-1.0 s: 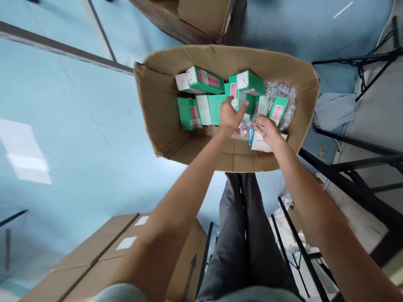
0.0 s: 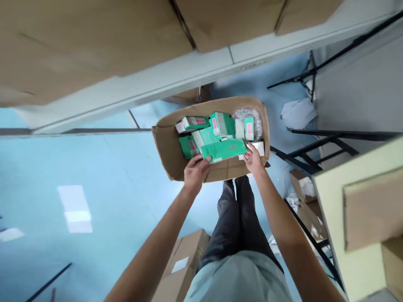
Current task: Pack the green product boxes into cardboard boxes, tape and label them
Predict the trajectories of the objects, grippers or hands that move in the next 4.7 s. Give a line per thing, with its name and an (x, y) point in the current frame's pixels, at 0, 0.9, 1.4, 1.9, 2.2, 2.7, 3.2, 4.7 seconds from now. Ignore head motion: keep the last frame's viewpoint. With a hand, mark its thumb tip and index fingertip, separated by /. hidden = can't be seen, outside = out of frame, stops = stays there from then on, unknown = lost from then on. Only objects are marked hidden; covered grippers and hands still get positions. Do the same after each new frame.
green product box: (224, 150) outside outside outside outside outside outside outside
left hand: (209, 154)/(204, 156) outside outside outside outside outside outside outside
right hand: (249, 143)/(247, 146) outside outside outside outside outside outside outside

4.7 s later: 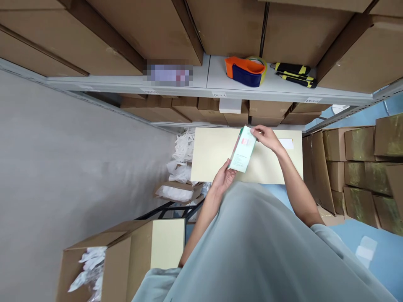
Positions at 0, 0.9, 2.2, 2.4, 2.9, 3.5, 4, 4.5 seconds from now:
green product box: (242, 149) (222, 157) (200, 144) stops
left hand: (231, 159)/(234, 158) (214, 156)/(216, 155) (180, 170)/(182, 172) (170, 199)/(176, 198) (146, 299)/(151, 291) outside outside outside
right hand: (249, 129)/(250, 133) (216, 172)/(208, 166) (193, 161)/(194, 148) (177, 192)/(175, 177) (145, 294)/(135, 277) outside/(161, 298) outside outside

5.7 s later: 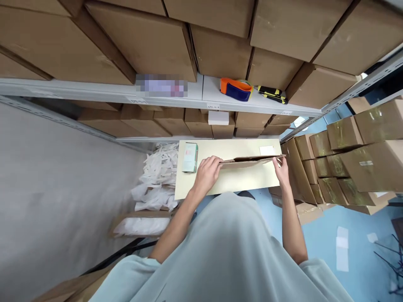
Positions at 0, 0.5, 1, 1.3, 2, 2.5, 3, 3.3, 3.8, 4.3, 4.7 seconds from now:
small cardboard shipping box: (249, 160) (250, 161) (244, 161) (243, 162) (247, 161) (246, 159) (243, 159) (243, 159) (238, 165) (236, 166) (233, 167)
left hand: (221, 165)/(224, 164) (219, 164)/(222, 160) (215, 154)/(213, 155) (218, 157)/(216, 156) (238, 175)/(225, 156) (238, 174)/(228, 161) (231, 157)/(223, 151) (231, 156)/(220, 146) (226, 162)/(215, 155) (223, 163)/(217, 154) (224, 133)/(216, 121)
right hand: (273, 157)/(276, 153) (272, 160)/(277, 152) (273, 162)/(272, 152) (265, 154)/(268, 148) (258, 143)/(259, 143) (264, 153)/(261, 151) unknown

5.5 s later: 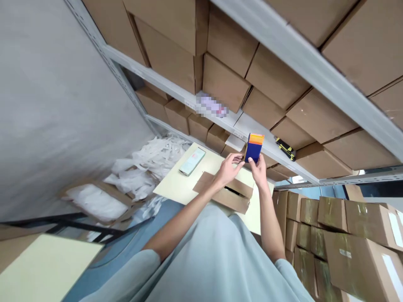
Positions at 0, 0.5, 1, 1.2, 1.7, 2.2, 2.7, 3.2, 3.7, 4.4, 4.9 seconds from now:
orange and blue tape dispenser: (254, 148) (246, 170) (241, 176) (243, 178) (246, 198) (239, 191) stops
left hand: (243, 161)/(243, 156) (233, 175)/(233, 171) (240, 167)/(237, 167) (241, 170)/(238, 173) (213, 174)/(209, 175) (212, 178)/(210, 179) (216, 182)/(212, 183) (213, 182)/(210, 174) (213, 181)/(213, 180) (217, 181)/(215, 182) (213, 181)/(214, 181)
right hand: (250, 155)/(251, 152) (237, 177)/(234, 173) (238, 191)/(238, 186) (241, 192)/(240, 190) (248, 204)/(249, 208) (239, 195)/(244, 201) (237, 196)/(243, 203) stops

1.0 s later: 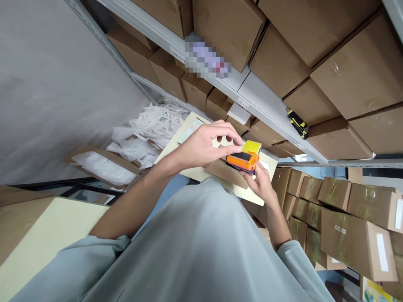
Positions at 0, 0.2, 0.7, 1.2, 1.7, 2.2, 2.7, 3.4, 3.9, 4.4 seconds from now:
orange and blue tape dispenser: (244, 157) (247, 159) (248, 177) (240, 169) stops
left hand: (245, 148)/(240, 147) (245, 153)/(240, 155) (211, 150)/(208, 151) (211, 153)/(209, 154) (215, 157)/(212, 158) (213, 156)/(209, 148) (213, 156)/(212, 154) (217, 157)/(215, 157) (213, 156)/(213, 156) (215, 158)/(224, 146)
right hand: (239, 172)/(240, 167) (242, 173)/(242, 170) (250, 185)/(250, 187) (241, 173)/(245, 179) (238, 174)/(244, 181) stops

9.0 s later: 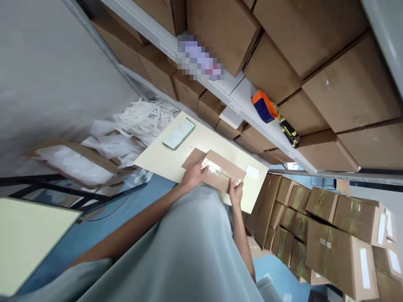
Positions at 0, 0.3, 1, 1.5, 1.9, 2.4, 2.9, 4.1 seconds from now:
small cardboard shipping box: (219, 171) (218, 172) (214, 165) (219, 160) (219, 163) (219, 163) (220, 160) (155, 214)
left hand: (206, 167)/(204, 163) (214, 166)/(206, 166) (185, 168)/(191, 165) (199, 149)/(201, 148) (195, 163)/(192, 157) (211, 164)/(212, 162) (195, 168)/(201, 170) (107, 230)/(102, 218)

